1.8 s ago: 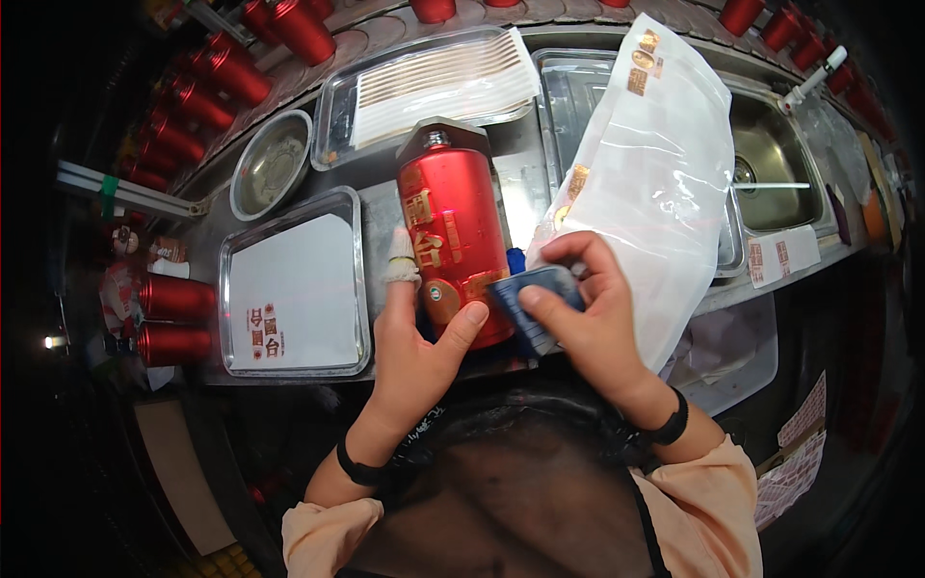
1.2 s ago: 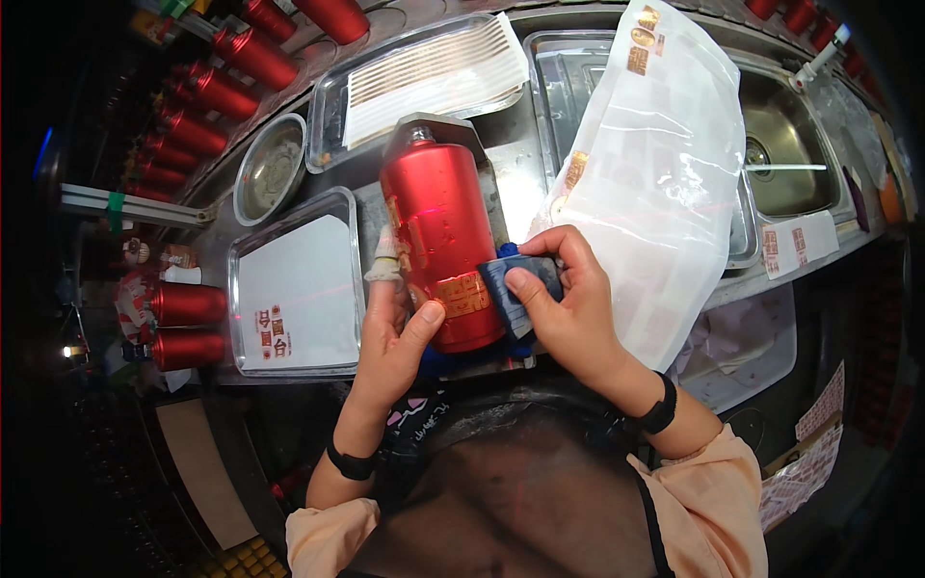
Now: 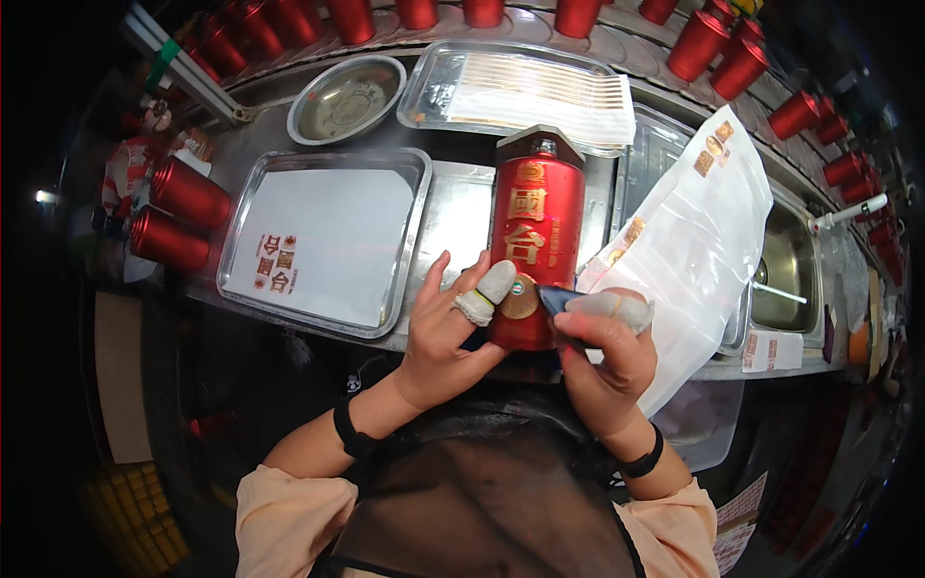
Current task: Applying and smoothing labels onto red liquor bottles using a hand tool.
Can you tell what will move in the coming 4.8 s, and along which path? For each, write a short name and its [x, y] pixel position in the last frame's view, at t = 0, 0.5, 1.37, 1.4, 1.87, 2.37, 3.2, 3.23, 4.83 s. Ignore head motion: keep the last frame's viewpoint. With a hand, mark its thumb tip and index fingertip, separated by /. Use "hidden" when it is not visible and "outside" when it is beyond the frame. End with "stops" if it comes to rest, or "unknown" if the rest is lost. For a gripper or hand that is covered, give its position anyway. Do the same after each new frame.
blue scraper: [561, 302] [556, 348] [573, 325] [577, 338] [641, 162] [629, 158] [672, 270] [682, 289] hidden
thin gold strip label: hidden hidden hidden hidden hidden [543, 104] [604, 152] [605, 169] [540, 345]
left hand: [507, 338]/[508, 272] [515, 336]/[514, 261] [523, 345]/[553, 265] [523, 348]/[554, 267] [480, 258]/[451, 151] [462, 184]/[443, 113] [566, 123]/[579, 85] [550, 141]/[566, 84] [486, 332]/[460, 256]
right hand: [560, 331]/[569, 314] [556, 362]/[570, 347] [562, 348]/[576, 336] [565, 345]/[578, 332] [628, 115]/[645, 127] [621, 118]/[626, 123] [666, 167]/[668, 172] [674, 190]/[671, 195] [586, 350]/[588, 356]

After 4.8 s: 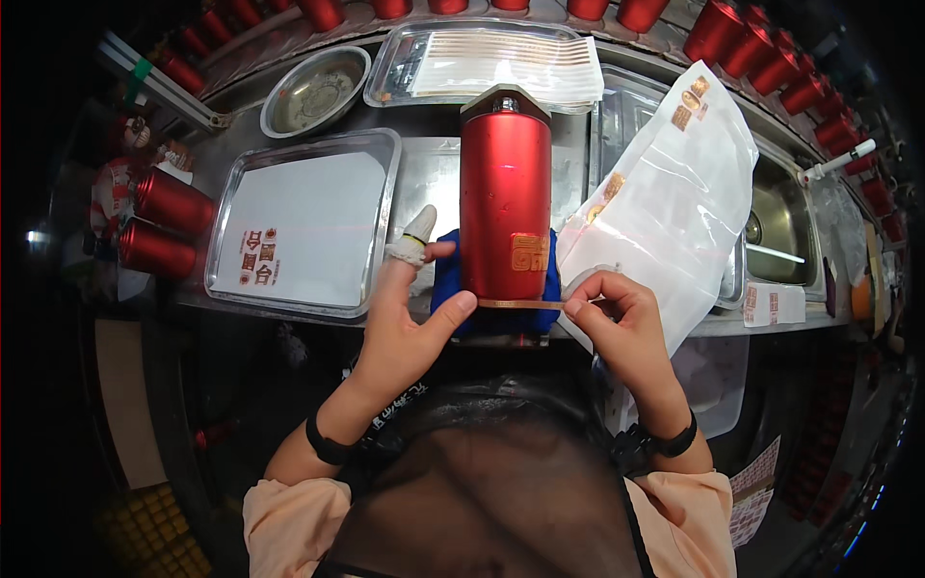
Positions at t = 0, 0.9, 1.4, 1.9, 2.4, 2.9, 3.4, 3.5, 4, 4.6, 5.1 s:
left hand: [462, 295]/[429, 220] [446, 303]/[438, 261] [459, 324]/[465, 298] [472, 325]/[479, 305] [507, 312]/[495, 309] [482, 305]/[482, 300] [478, 304]/[472, 292] [475, 304]/[468, 291] [480, 307]/[486, 302] [483, 304]/[476, 293] [506, 310]/[504, 308]
right hand: [568, 305]/[572, 312] [567, 299]/[568, 305] [562, 295]/[565, 302] [558, 294]/[562, 299] [551, 298]/[555, 298] [553, 297]/[557, 301] [545, 301]/[551, 304] [545, 303]/[551, 306] [549, 293]/[556, 298] stops

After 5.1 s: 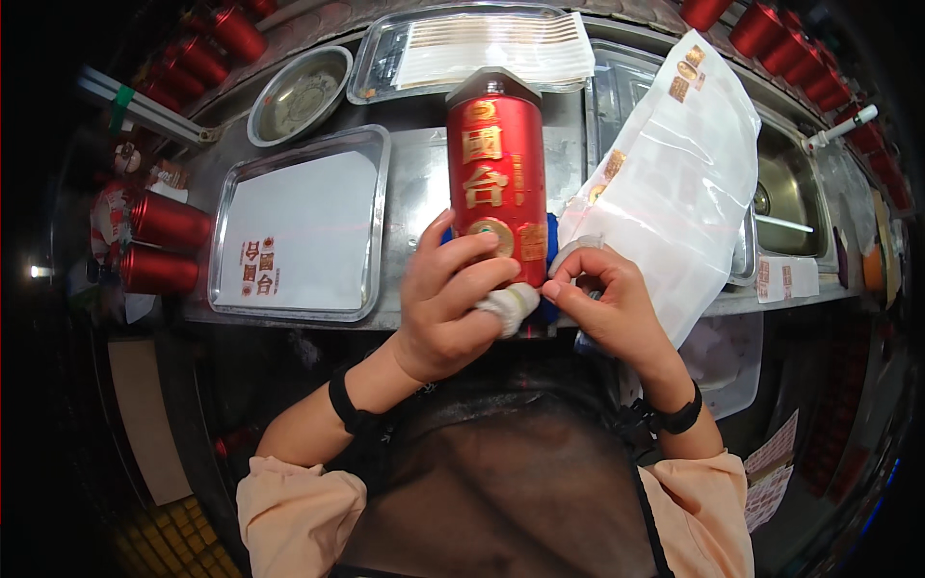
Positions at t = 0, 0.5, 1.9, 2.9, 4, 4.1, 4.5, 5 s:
left hand: [511, 306]/[507, 305] [480, 305]/[480, 302] [506, 303]/[494, 308] [501, 301]/[481, 295] [494, 308]/[487, 307] [501, 308]/[488, 312] [513, 297]/[503, 281] [471, 301]/[462, 290]
right hand: [550, 291]/[559, 289] [553, 293]/[560, 292] [541, 288]/[544, 288] [530, 303]/[535, 300] [540, 291]/[551, 293] [540, 292]/[551, 294] [551, 292]/[554, 285] [492, 297]/[538, 260]

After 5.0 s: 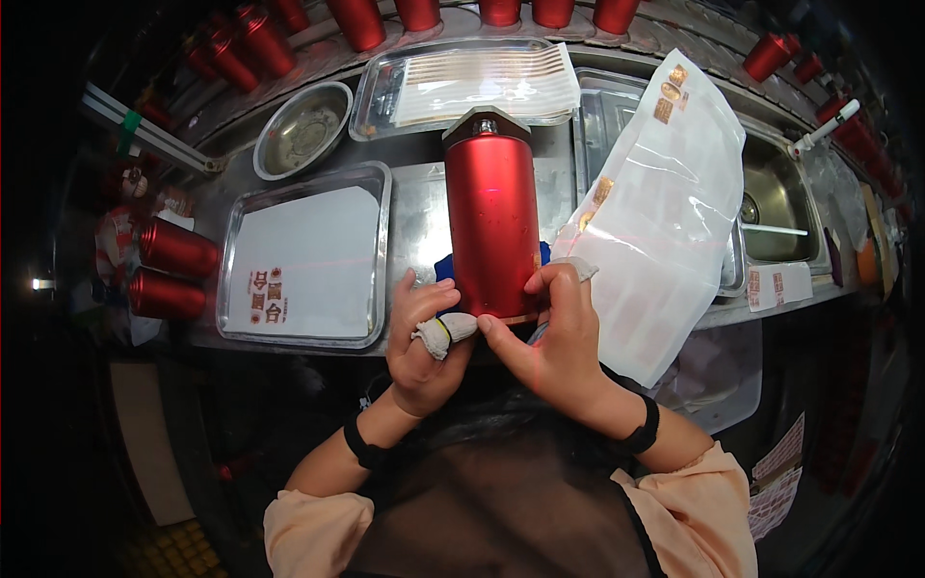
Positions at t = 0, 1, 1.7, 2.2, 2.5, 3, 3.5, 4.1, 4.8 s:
blue scraper: hidden hidden hidden hidden hidden hidden [721, 278] [746, 271] [766, 264]
thin gold strip label: [512, 319] hidden [493, 320] [523, 321] [513, 321] [496, 321] stops
small gold character label: [753, 286] [753, 286] [753, 286] [753, 286] [753, 286] [753, 286] [752, 287] [750, 288] [751, 241]
left hand: [471, 327]/[462, 317] [487, 328]/[479, 333] [492, 323]/[488, 259] [508, 315]/[512, 270] [486, 322]/[482, 259] [498, 329]/[472, 248] [498, 323]/[469, 246] [487, 318]/[463, 241] [491, 325]/[463, 250]
right hand: [491, 323]/[532, 287] [524, 315]/[535, 284] [534, 346]/[516, 337] [570, 333]/[553, 329] [515, 354]/[491, 348] [578, 320]/[569, 308] [725, 229]/[724, 222] [748, 283]/[752, 266] [746, 232]/[753, 235]

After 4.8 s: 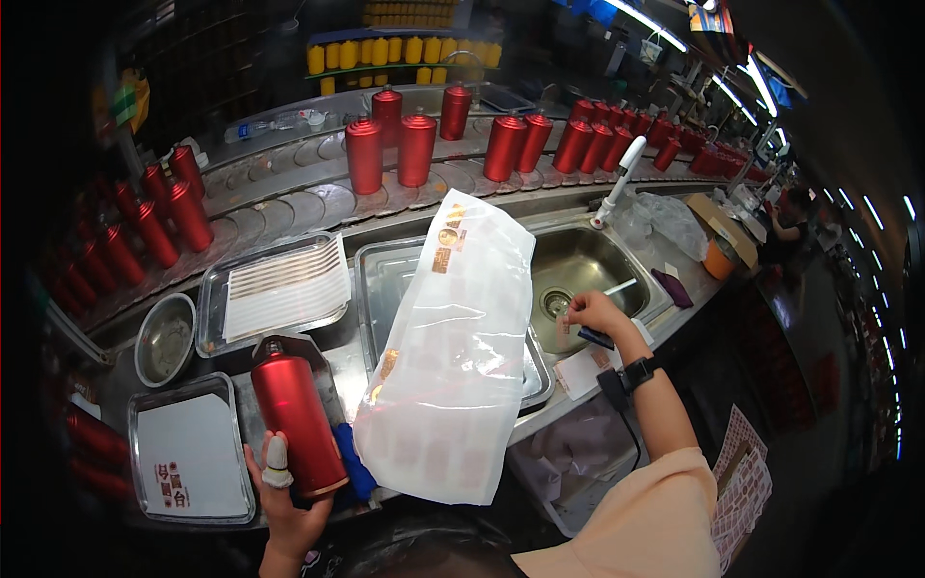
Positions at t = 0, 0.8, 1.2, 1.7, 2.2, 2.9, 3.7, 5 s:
blue scraper: [596, 338] [574, 330] [480, 410] [400, 471] hidden hidden hidden hidden
small gold character label: [564, 331] [547, 303] [414, 377] [312, 437] [254, 457] [261, 405] [269, 404] [408, 450]
left hand: [331, 488]/[281, 440] [331, 491]/[279, 437] [335, 489]/[275, 432] [344, 486]/[274, 421] [335, 487]/[286, 422] [295, 417]/[272, 379] [289, 415]/[272, 380] [236, 415]/[267, 403]
right hand: [563, 322]/[572, 320] [553, 295]/[566, 296] [445, 365]/[457, 359] [359, 429]/[365, 419] [295, 441]/[298, 433] [294, 389]/[299, 373] [306, 412]/[326, 369] [419, 455]/[423, 447]

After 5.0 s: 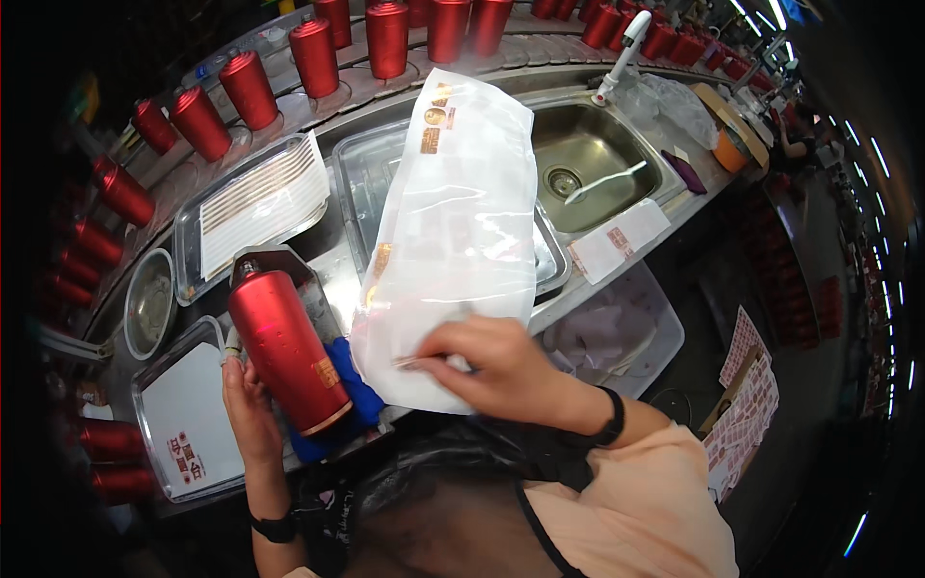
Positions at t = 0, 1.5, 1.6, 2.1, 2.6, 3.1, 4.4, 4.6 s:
blue scraper: hidden [632, 250] [632, 249] [598, 211] [596, 211] hidden hidden hidden
small gold character label: [620, 241] [606, 240] [606, 236] [566, 193] [558, 187] [375, 299] [263, 336] [264, 337]
left hand: [223, 363]/[254, 339] [229, 368]/[249, 345] [229, 367]/[250, 345] [255, 362]/[245, 328] [267, 364]/[240, 330] [281, 367]/[246, 321] [272, 355]/[253, 321] [276, 355]/[254, 319]
right hand: [423, 365]/[427, 354] [597, 236]/[591, 221] [596, 237]/[590, 224] [565, 188]/[573, 185] [567, 179]/[574, 178] [432, 269]/[439, 267] [291, 330]/[307, 276] [287, 338]/[305, 276]

